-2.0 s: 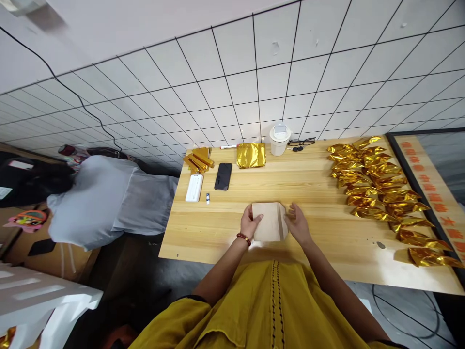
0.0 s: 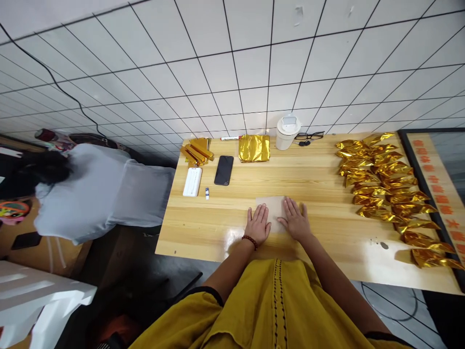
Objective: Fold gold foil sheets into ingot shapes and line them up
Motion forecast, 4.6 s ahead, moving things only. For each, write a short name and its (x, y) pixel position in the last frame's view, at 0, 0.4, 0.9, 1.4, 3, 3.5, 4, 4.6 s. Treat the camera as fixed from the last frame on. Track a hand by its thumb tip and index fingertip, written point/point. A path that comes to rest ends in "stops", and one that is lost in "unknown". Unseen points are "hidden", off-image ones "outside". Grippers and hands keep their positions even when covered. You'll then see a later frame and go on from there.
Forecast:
light brown paper sheet: (272, 213) (273, 214) (282, 211) (283, 210) (279, 214) stops
right hand: (280, 218)/(283, 202) (274, 218)/(273, 202) (275, 217)/(280, 201) (284, 208)/(289, 193) unknown

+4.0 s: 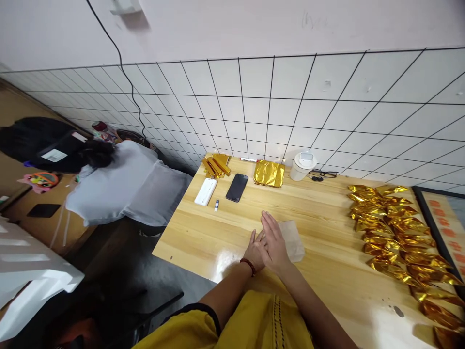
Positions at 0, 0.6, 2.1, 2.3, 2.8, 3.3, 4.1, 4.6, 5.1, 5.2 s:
light brown paper sheet: (286, 242) (284, 241) (286, 240) (288, 245) (279, 243) (273, 242) stops
left hand: (272, 250)/(276, 236) (272, 253)/(277, 241) (272, 251)/(275, 237) (271, 250)/(275, 235) (272, 249)/(274, 234) (266, 254)/(271, 240) (273, 254)/(273, 237) (272, 258)/(272, 238) stops
right hand: (256, 243)/(260, 222) (272, 247)/(272, 229) (295, 247)/(303, 234) (289, 256)/(304, 244) (277, 257)/(280, 242) (283, 253)/(284, 237) (273, 251)/(274, 233) (305, 260)/(307, 241) (285, 265)/(283, 246) (294, 268)/(295, 249)

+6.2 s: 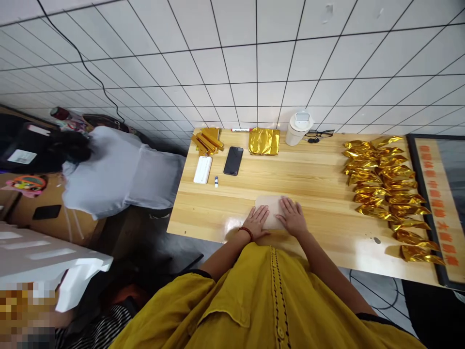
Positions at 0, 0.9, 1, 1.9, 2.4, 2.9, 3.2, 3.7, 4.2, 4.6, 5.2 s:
light brown paper sheet: (270, 212) (281, 205) (281, 205) (279, 205) (279, 208) (282, 213) (283, 213) (283, 212) (277, 206) (273, 209) (273, 209)
left hand: (270, 231)/(269, 212) (273, 231)/(272, 212) (274, 231)/(272, 212) (274, 230)/(271, 212) (266, 214)/(257, 197) (276, 234)/(272, 212) (274, 232)/(272, 214) (275, 233)/(271, 213) (277, 233)/(270, 212) (273, 235)/(272, 218) (271, 238)/(271, 221)
right hand: (278, 215)/(278, 201) (286, 217)/(287, 202) (288, 212)/(293, 197) (282, 201)/(279, 189) (279, 236)/(277, 222) (292, 211)/(293, 198) (270, 222)/(267, 209) (268, 224)/(267, 207) (290, 234)/(285, 227) (270, 226)/(268, 211) (280, 218)/(278, 205)

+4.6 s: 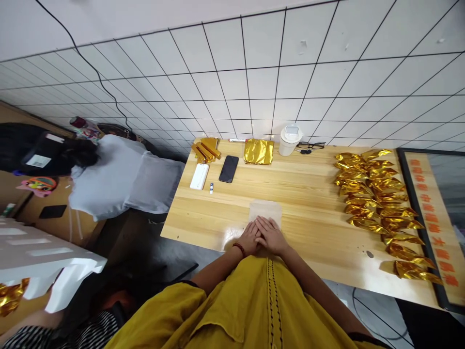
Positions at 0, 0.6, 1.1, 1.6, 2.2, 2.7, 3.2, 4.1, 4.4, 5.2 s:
left hand: (265, 243)/(265, 226) (263, 247)/(263, 229) (267, 229)/(267, 215) unknown
right hand: (261, 234)/(260, 219) (272, 226)/(271, 214) (265, 232)/(264, 218) (263, 236)/(261, 221) (272, 228)/(266, 218) (273, 220)/(275, 206) (276, 205)/(284, 192) (273, 233)/(275, 217) (268, 230)/(273, 214) (277, 220)/(284, 204)

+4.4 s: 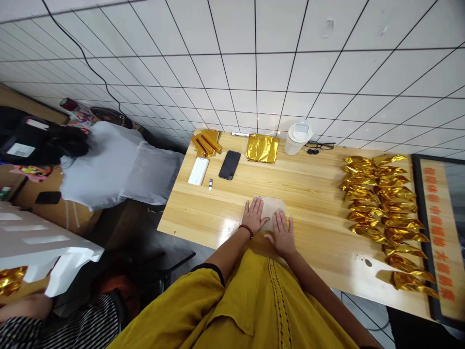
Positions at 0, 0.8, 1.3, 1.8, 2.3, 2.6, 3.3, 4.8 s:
left hand: (266, 217)/(262, 201) (268, 219)/(263, 202) (266, 217)/(260, 201) (277, 223)/(275, 205) (272, 221)/(270, 204) (272, 219)/(270, 204) (268, 230)/(266, 211) (265, 230)/(264, 214)
right hand: (266, 232)/(272, 216) (276, 223)/(284, 207) (276, 225)/(278, 210) (263, 222)/(262, 206) (278, 225)/(284, 208) (263, 224)/(268, 203) (265, 229)/(266, 213) (265, 229)/(266, 213)

